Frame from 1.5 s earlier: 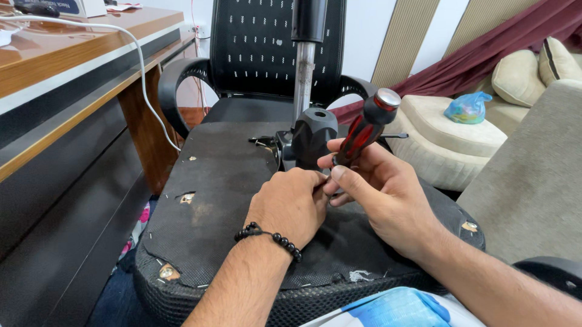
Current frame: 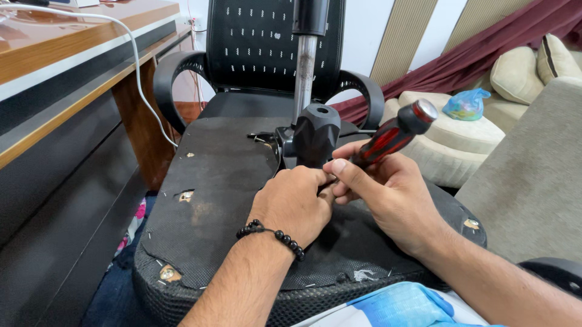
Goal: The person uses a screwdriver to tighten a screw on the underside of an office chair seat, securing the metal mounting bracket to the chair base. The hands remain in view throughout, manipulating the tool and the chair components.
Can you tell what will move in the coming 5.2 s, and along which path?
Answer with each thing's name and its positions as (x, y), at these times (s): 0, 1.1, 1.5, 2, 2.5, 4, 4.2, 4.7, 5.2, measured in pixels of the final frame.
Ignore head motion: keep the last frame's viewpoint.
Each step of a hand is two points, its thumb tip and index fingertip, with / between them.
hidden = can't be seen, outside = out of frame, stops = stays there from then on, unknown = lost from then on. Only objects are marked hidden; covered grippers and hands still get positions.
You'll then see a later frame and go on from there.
red and black screwdriver: (380, 147) (376, 142) (368, 131) (367, 129) (368, 128) (375, 130) (379, 128) stops
left hand: (331, 191)/(330, 195) (330, 185)/(331, 192) (335, 178)/(333, 167) (331, 182)/(331, 178) (333, 180)/(329, 187) (339, 179)/(332, 181) (339, 178)/(330, 181) (334, 178)/(332, 182) (338, 178)/(336, 179)
right hand: (344, 166)/(337, 157) (354, 163)/(341, 150) (342, 165)/(346, 151) (346, 161)/(348, 150) (340, 163)/(350, 146) (348, 156)/(350, 146) (353, 150)/(346, 142) (357, 150)/(349, 138) (366, 150)/(359, 142)

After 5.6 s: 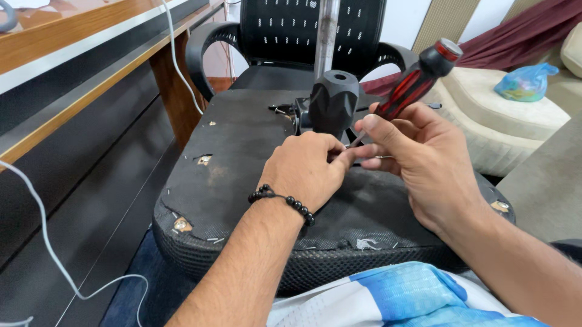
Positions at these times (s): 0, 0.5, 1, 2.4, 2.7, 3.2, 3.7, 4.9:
red and black screwdriver: (400, 97) (410, 102) (409, 100) (402, 105) (403, 104) (379, 99) (393, 102) (413, 107)
left hand: (353, 154)/(344, 154) (358, 153)/(348, 154) (349, 153)/(344, 157) (349, 156)/(343, 161) (348, 157)/(344, 160) (347, 156)/(337, 166) (348, 153)/(348, 157) (356, 153)/(349, 161)
right hand: (376, 122)/(375, 118) (380, 122)/(382, 117) (384, 121)/(378, 100) (380, 130)/(369, 110) (378, 130)/(366, 113) (365, 131)/(360, 123) (370, 130)/(360, 110) (386, 123)/(382, 114)

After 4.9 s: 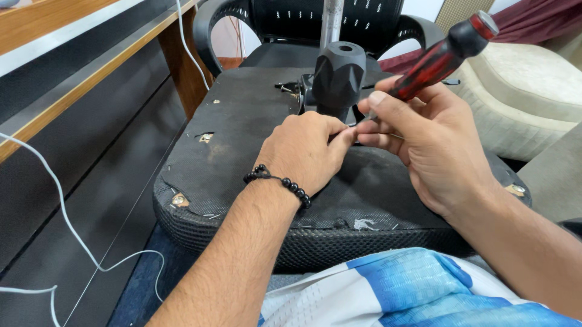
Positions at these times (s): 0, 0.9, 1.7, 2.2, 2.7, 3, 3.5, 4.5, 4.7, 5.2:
red and black screwdriver: (415, 80) (403, 87) (379, 82) (371, 79) (384, 80) (381, 83) (384, 81) (387, 84) (390, 87) (382, 91)
left hand: (353, 133)/(346, 142) (348, 134)/(344, 138) (350, 136)/(350, 135) (346, 138)/(344, 146) (349, 135)/(341, 147) (344, 135)/(346, 145) (342, 137)/(342, 143) (339, 136)/(335, 146) (343, 135)/(342, 135) (348, 134)/(339, 145)
right hand: (383, 100)/(380, 90) (374, 111)/(370, 93) (369, 117)/(357, 93) (362, 118)/(353, 99) (365, 115)/(364, 102) (366, 116)/(356, 94) (369, 113)/(359, 91) (357, 108)/(357, 98) (358, 104)/(355, 96) (351, 117)/(357, 106)

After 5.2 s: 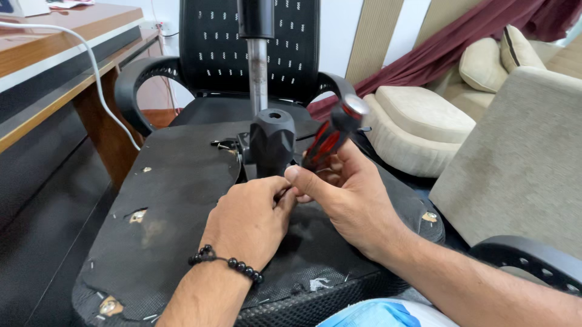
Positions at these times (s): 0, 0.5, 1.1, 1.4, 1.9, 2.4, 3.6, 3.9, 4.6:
left hand: (297, 190)/(290, 198) (295, 190)/(296, 185) (287, 189)/(289, 198) (295, 192)/(291, 186) (296, 186)/(291, 181) (288, 189)/(288, 199) (293, 187)/(293, 183) (291, 186)/(290, 183) (288, 185)/(287, 183)
right hand: (297, 175)/(302, 162) (298, 170)/(304, 158) (303, 173)/(298, 150) (292, 179)/(301, 161) (295, 177)/(300, 164) (296, 174)/(297, 158) (301, 170)/(301, 154) (307, 171)/(301, 147) (314, 167)/(308, 143)

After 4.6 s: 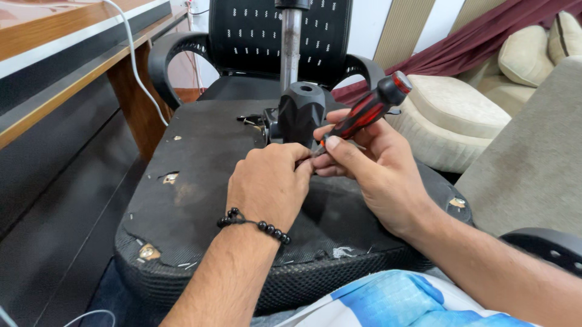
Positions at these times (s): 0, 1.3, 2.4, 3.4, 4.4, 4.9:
red and black screwdriver: (354, 121) (346, 114) (363, 123) (351, 114) (384, 127) (389, 36)
left hand: (309, 159)/(308, 159) (325, 161)/(322, 168) (335, 162)/(327, 179) (329, 160)/(319, 170) (337, 153)/(334, 159) (356, 62)/(349, 63)
right hand: (337, 141)/(331, 119) (330, 144)/(336, 131) (337, 140)/(341, 126) (359, 124)/(348, 105) (406, 115)/(388, 104) (444, 21)/(423, 29)

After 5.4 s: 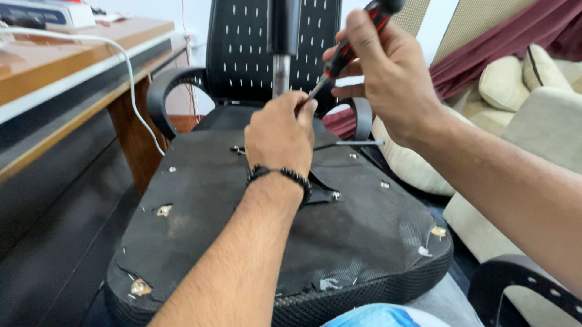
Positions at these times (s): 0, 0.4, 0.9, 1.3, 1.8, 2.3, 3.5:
red and black screwdriver: (344, 55) (329, 53) (313, 57) (321, 52) (329, 66) (297, 66) (267, 68)
left hand: (312, 100)/(305, 101) (307, 106)/(300, 107) (299, 110)/(290, 113) (306, 116)/(296, 120) (306, 118)/(299, 119) (296, 86)/(290, 118) (273, 88)/(270, 129)
right hand: (357, 19)/(339, 43) (332, 26)/(317, 46) (321, 37)/(301, 44) (333, 16)/(317, 30) (329, 5)/(316, 28) (316, 26)/(322, 53) (292, 67)/(300, 84)

